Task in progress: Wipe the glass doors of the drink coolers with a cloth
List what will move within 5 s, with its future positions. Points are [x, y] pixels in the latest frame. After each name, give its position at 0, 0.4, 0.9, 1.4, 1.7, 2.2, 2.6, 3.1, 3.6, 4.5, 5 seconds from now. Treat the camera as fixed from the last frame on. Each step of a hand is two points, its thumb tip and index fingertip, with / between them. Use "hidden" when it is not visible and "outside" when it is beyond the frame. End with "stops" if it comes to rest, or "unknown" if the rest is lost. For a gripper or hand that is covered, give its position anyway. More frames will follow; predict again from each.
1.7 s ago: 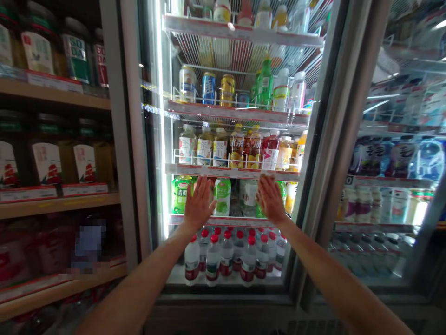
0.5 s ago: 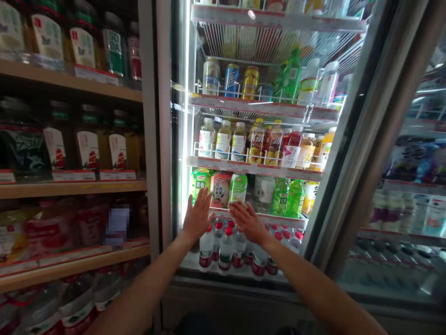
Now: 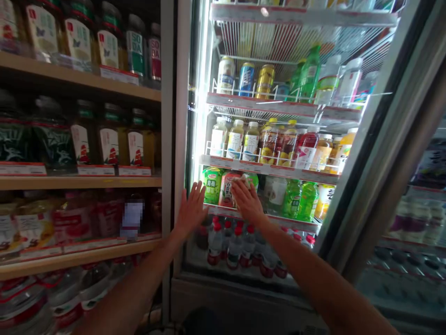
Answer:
small beige cloth: [244, 188] [224, 195] [205, 185] [200, 174] [210, 166] [236, 171] [254, 173] [265, 186] [270, 205] [293, 211] [320, 209]
left hand: [208, 204]/[206, 187] [194, 205]/[193, 188] [180, 205]/[181, 186] [175, 202]/[175, 183] [178, 198]/[178, 178] unknown
right hand: [236, 202]/[228, 191] [219, 209]/[210, 200] [200, 200]/[191, 191] [193, 191]/[185, 180] [202, 182]/[194, 171] [227, 187]/[220, 175] [245, 191]/[239, 178] [257, 200]/[251, 188] [265, 210]/[258, 199] [288, 213]/[283, 200] [309, 216]/[311, 202]

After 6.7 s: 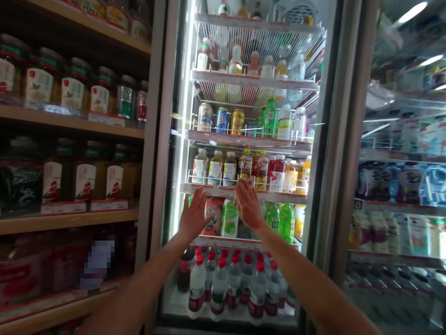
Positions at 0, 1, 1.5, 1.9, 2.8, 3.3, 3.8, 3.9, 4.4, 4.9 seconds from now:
small beige cloth: [242, 191] [194, 189] [174, 176] [177, 167] [210, 158] [238, 156] [263, 151] [259, 163] [269, 171] [277, 176]
left hand: [212, 212]/[207, 191] [169, 214]/[167, 194] [160, 199]/[156, 180] [164, 189]/[159, 169] [192, 180]/[185, 160] [212, 177]/[205, 157] [222, 180]/[216, 161] stops
right hand: [241, 199]/[237, 186] [192, 198]/[184, 188] [170, 185]/[162, 176] [173, 173]/[165, 164] [206, 168]/[199, 157] [232, 166]/[226, 154] [254, 166]/[251, 151] [253, 173]/[248, 159] [268, 178]/[268, 163] [278, 181]/[279, 167]

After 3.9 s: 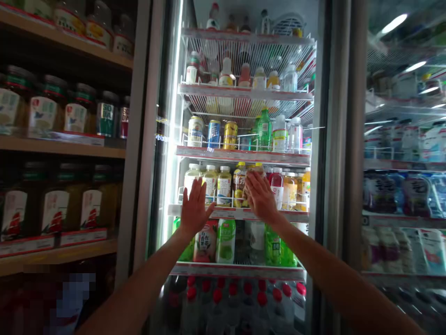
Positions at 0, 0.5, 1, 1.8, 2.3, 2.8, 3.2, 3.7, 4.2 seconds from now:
small beige cloth: [254, 181] [265, 192] [275, 196] [300, 210] [298, 213] [280, 209] [241, 216] [218, 224] [244, 215]
right hand: [248, 193]/[241, 178] [265, 198]/[264, 183] [276, 201]/[276, 186] [294, 212]/[301, 197] [291, 214]/[297, 199] [271, 214]/[275, 199] [238, 222]/[235, 207] [216, 233]/[208, 219] [240, 232]/[246, 211]

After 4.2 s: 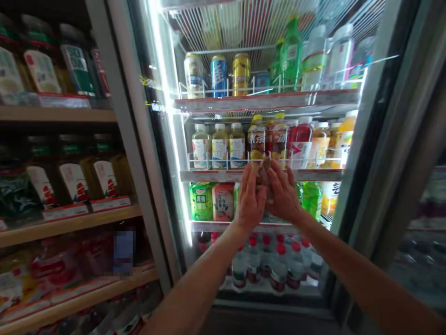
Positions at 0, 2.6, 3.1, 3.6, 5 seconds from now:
small beige cloth: [264, 175] [248, 168] [236, 186] [224, 203] [264, 194]
left hand: [264, 187]/[259, 166] [249, 179]/[247, 161] [235, 200]/[236, 182] [229, 214]/[228, 196] [262, 201]/[267, 186]

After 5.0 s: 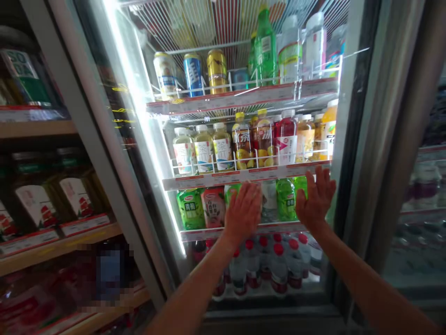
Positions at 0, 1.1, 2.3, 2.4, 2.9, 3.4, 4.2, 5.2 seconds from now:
small beige cloth: [252, 197] [256, 191] [178, 208] [212, 203] [219, 213] [228, 208] [184, 199] [197, 206]
left hand: [251, 205]/[253, 188] [259, 199]/[261, 181] [198, 210]/[183, 198] [219, 214]/[213, 200] [223, 220]/[221, 205] [232, 221]/[233, 204] [203, 201]/[190, 186] [204, 213]/[197, 198]

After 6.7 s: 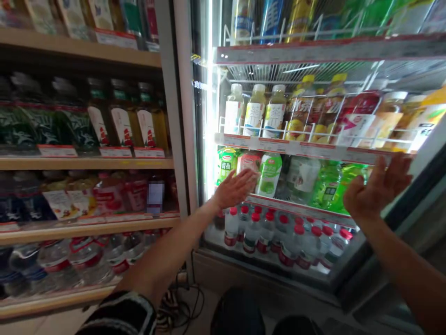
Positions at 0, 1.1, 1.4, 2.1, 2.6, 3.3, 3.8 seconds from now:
small beige cloth: [247, 180] [259, 138] [290, 169] [289, 112] [291, 139] [302, 168] hidden
left hand: [245, 188]/[254, 177] [270, 153]/[278, 132] [289, 173]/[307, 163] [296, 140]/[302, 113] [276, 168]/[270, 135] [267, 167]/[258, 140] [273, 180]/[258, 151]
right hand: [354, 177]/[380, 156] [354, 176]/[377, 154] [354, 177]/[375, 154] [357, 178]/[375, 154] [274, 154]/[275, 135] [301, 171]/[305, 150] unknown

